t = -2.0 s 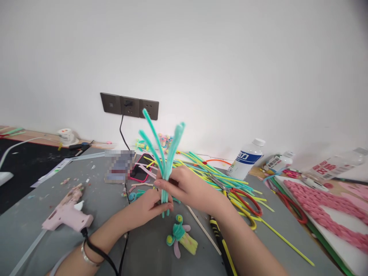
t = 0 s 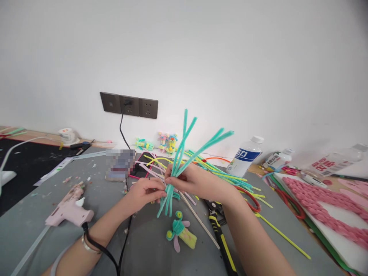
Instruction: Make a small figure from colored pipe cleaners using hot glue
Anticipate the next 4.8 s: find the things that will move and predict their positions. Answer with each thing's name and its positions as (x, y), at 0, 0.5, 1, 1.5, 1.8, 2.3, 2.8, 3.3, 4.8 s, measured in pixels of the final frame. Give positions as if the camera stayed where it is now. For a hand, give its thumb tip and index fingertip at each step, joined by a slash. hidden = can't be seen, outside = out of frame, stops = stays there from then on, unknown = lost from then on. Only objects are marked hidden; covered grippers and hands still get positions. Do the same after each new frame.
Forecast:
bundle of teal pipe cleaners: (177, 167) (175, 169) (173, 171) (173, 171) (173, 171) (173, 171) (173, 171) (182, 162) (157, 186)
left hand: (167, 193)/(163, 199) (168, 194)/(168, 197) (170, 204)/(173, 198) (170, 203)/(168, 196) (168, 201)/(168, 201) (165, 201)/(165, 203) (173, 202)/(179, 198) (169, 190)/(168, 205) (165, 183)/(155, 197)
right hand: (168, 179)/(169, 187) (168, 186)/(167, 192) (168, 187)/(165, 194) (170, 187)/(176, 201) (169, 187)/(181, 202) (172, 187)/(172, 196) (169, 189)/(171, 197) (171, 164)/(178, 174) (155, 192)/(161, 186)

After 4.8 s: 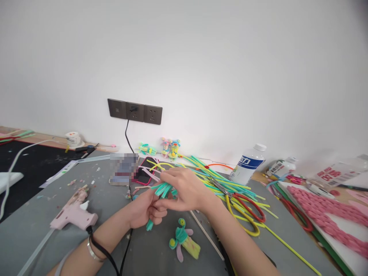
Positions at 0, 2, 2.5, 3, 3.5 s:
bundle of teal pipe cleaners: (162, 192) (154, 210) (154, 196) (157, 195) (156, 194)
right hand: (160, 197)/(166, 191) (152, 191)/(147, 195) (156, 182)/(154, 173) (160, 174)/(156, 176) (161, 175)/(154, 174)

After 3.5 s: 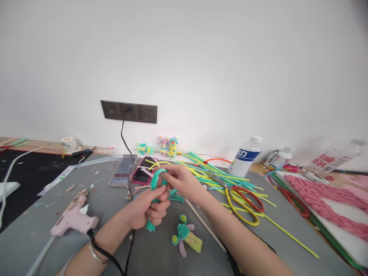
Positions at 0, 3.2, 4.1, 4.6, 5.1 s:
bundle of teal pipe cleaners: (155, 193) (165, 197) (166, 201) stops
left hand: (168, 186)/(160, 200) (160, 187)/(155, 205) unknown
right hand: (159, 174)/(152, 173) outside unknown

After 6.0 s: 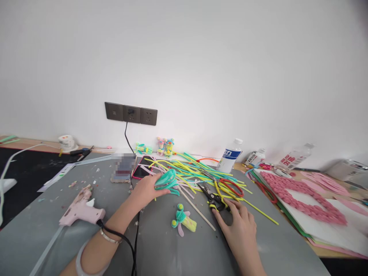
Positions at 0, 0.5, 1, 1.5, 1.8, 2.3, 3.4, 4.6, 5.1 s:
bundle of teal pipe cleaners: (166, 180) (166, 185) (162, 170) (164, 172) (169, 175) (183, 170) (198, 165) (179, 178) (178, 180)
black and yellow snips: (215, 201) (228, 193) stops
left hand: (169, 188)/(165, 178) (161, 191)/(161, 190) (161, 178)/(163, 177) (165, 182)/(166, 180) (169, 188)/(170, 175) (167, 183)/(167, 183) (166, 190)/(171, 188) (166, 186)/(167, 185) (159, 174)/(158, 176)
right hand: (217, 209)/(223, 201) (199, 197)/(195, 199) (192, 182)/(189, 184) (164, 184)/(163, 166) (168, 162)/(167, 177) (193, 152)/(191, 163) (212, 150)/(206, 161) (173, 166)/(174, 168) (184, 158)/(185, 156)

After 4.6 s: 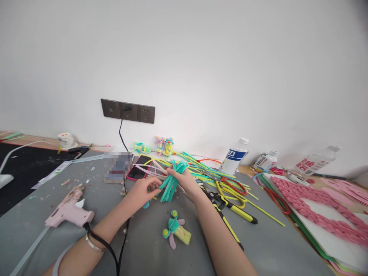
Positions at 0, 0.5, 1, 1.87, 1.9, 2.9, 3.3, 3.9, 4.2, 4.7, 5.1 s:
teal and yellow pipe cleaner figure with pink wings: (176, 228) (176, 228) (176, 228) (176, 228) (176, 228) (170, 198) (156, 172) (158, 170) stops
short teal pipe cleaner: hidden (154, 163) (162, 176) (160, 175) (161, 174) (157, 160) (161, 162) (167, 175) (169, 175) (172, 178) (172, 177)
left hand: (160, 188)/(161, 188) (153, 175)/(152, 177) (156, 175)/(156, 176) (157, 175)/(157, 175) (156, 174)/(155, 174) (142, 167)/(144, 165) (143, 168)/(143, 166) (159, 178)/(158, 178) (158, 177)/(159, 179) (161, 181)/(159, 184) (165, 190)/(162, 193)
right hand: (168, 168)/(170, 170) (181, 159)/(183, 157) (176, 162)/(170, 172) (172, 186)/(169, 187) (173, 195)/(170, 194) (179, 198)/(180, 199) (159, 175)/(160, 175) (166, 174)/(165, 177) (165, 175)/(165, 177) (165, 178)/(166, 181) (167, 180)/(167, 182)

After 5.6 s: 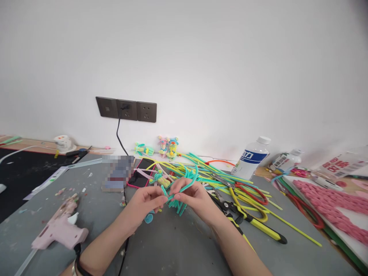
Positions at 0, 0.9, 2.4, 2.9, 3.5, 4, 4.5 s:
left hand: (170, 197)/(165, 206) (175, 210)/(169, 218) (172, 200)/(163, 200) (173, 201)/(162, 203) (169, 198)/(167, 199) (168, 198)/(166, 204) (171, 196)/(168, 202)
right hand: (175, 196)/(176, 195) (176, 208)/(168, 195) (174, 203)/(175, 196) (173, 203)/(173, 199) (172, 194)/(174, 194) stops

